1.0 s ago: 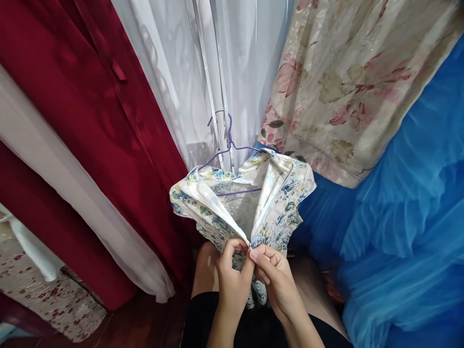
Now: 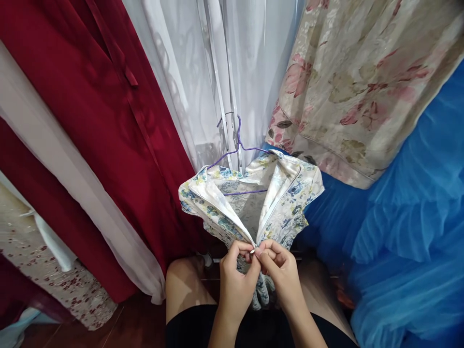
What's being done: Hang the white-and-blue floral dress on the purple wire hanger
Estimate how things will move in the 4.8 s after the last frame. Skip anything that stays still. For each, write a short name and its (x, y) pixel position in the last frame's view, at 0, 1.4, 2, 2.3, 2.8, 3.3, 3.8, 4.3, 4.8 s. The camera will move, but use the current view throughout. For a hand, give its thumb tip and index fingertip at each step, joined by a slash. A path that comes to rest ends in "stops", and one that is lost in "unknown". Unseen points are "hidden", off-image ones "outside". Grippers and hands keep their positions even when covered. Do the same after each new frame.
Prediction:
white-and-blue floral dress: (251, 224) (249, 224) (245, 225) (244, 220) (241, 212) (263, 243) (257, 280) (267, 284) (300, 248)
left hand: (255, 253)/(254, 255) (234, 168)/(235, 171) (238, 180)/(250, 177) (232, 179)/(243, 163) (171, 167)/(165, 165) (228, 240)/(223, 238) (252, 243)/(255, 243) (258, 272)/(260, 254) unknown
right hand: (256, 248)/(259, 255) (253, 264)/(262, 272) (244, 184)/(241, 197) (235, 178)/(238, 190) (241, 217)/(244, 229) (273, 238)/(273, 249) (254, 246)/(246, 252) (262, 286)/(253, 271) (322, 173)/(330, 178)

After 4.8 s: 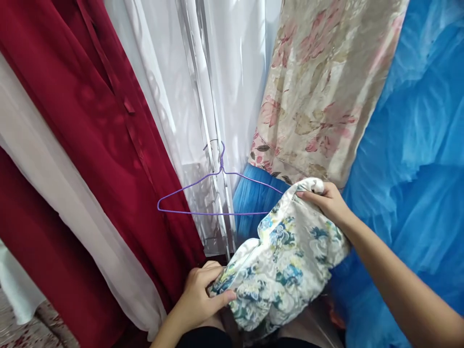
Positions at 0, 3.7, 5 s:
white-and-blue floral dress: (283, 266) (224, 260) (230, 249)
right hand: (295, 193)/(302, 198) (240, 267)/(242, 273) (243, 276)/(249, 291)

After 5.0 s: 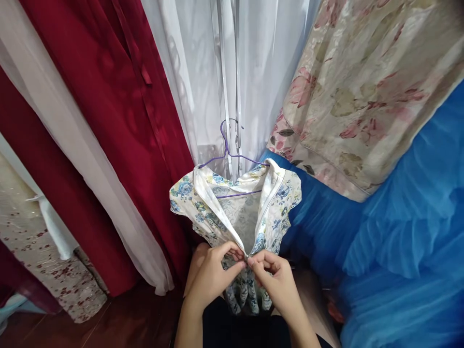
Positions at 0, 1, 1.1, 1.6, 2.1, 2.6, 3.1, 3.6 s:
white-and-blue floral dress: (238, 230) (239, 227) (239, 227) (238, 227) (234, 226) (232, 227) (228, 227) (228, 226)
right hand: (248, 257)/(253, 272) (252, 254)/(250, 261) (253, 252)/(250, 259) (247, 243)/(246, 250) (236, 223)/(237, 229) (236, 196)/(238, 201) (233, 175)/(241, 184) (237, 174)/(237, 179)

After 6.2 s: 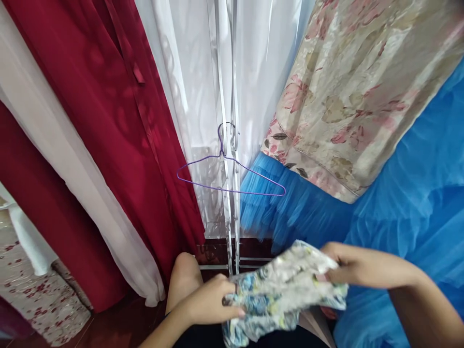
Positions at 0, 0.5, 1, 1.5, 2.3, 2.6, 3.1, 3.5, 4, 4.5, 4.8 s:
white-and-blue floral dress: (279, 292) (246, 225) (236, 226) (236, 226) (235, 233) (235, 229) (204, 248) (160, 276) (193, 273) (243, 231) (232, 234)
purple wire hanger: (228, 174) (228, 174) (228, 174) (228, 174) (225, 161) (221, 159) (213, 179) (201, 206) (211, 208) (250, 161) (229, 166)
left hand: (245, 320)/(236, 311) (220, 219)/(221, 219) (180, 208)/(177, 212) (200, 167)/(195, 161) (186, 180)/(191, 175) (194, 179)/(198, 171) unknown
right hand: (323, 283)/(329, 290) (256, 165)/(256, 171) (260, 173)/(261, 178) (278, 180)/(269, 183) (267, 176)/(267, 171) (278, 163)/(279, 165) (259, 252)/(236, 221) (255, 236)/(246, 189) (274, 245)/(271, 219) (292, 204)/(301, 192) (279, 200)/(283, 181)

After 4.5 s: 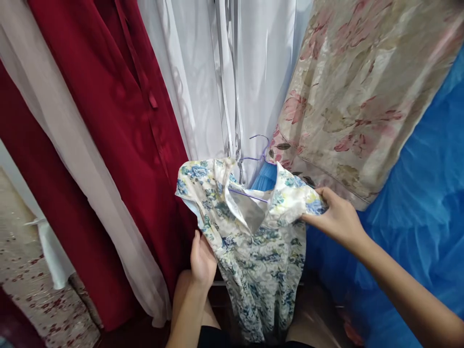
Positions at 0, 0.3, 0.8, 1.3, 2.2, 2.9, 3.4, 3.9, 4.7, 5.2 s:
white-and-blue floral dress: (254, 242) (242, 245) (246, 244) (249, 250) (248, 243) (253, 241) (247, 227) (270, 249) (265, 310) (310, 332)
purple wire hanger: (257, 172) (237, 178) (250, 177) stops
right hand: (301, 213)/(310, 200) (288, 209)/(291, 190) (264, 263)/(265, 274) (258, 273)/(267, 288) (254, 209)/(265, 227) (254, 197)/(260, 204) (245, 220)/(254, 229) (289, 239)/(293, 252) (272, 271)/(246, 271) unknown

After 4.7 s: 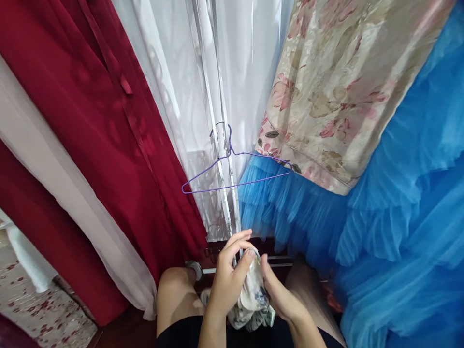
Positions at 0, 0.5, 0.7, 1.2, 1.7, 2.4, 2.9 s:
white-and-blue floral dress: (252, 295) (291, 311) (288, 300) (235, 252) (236, 217) (256, 232) (239, 231)
left hand: (253, 250)/(259, 253) outside/(261, 347) outside/(240, 342) (180, 218)/(184, 216) (198, 186)/(198, 192) (201, 174)/(198, 171) (179, 184)/(178, 186)

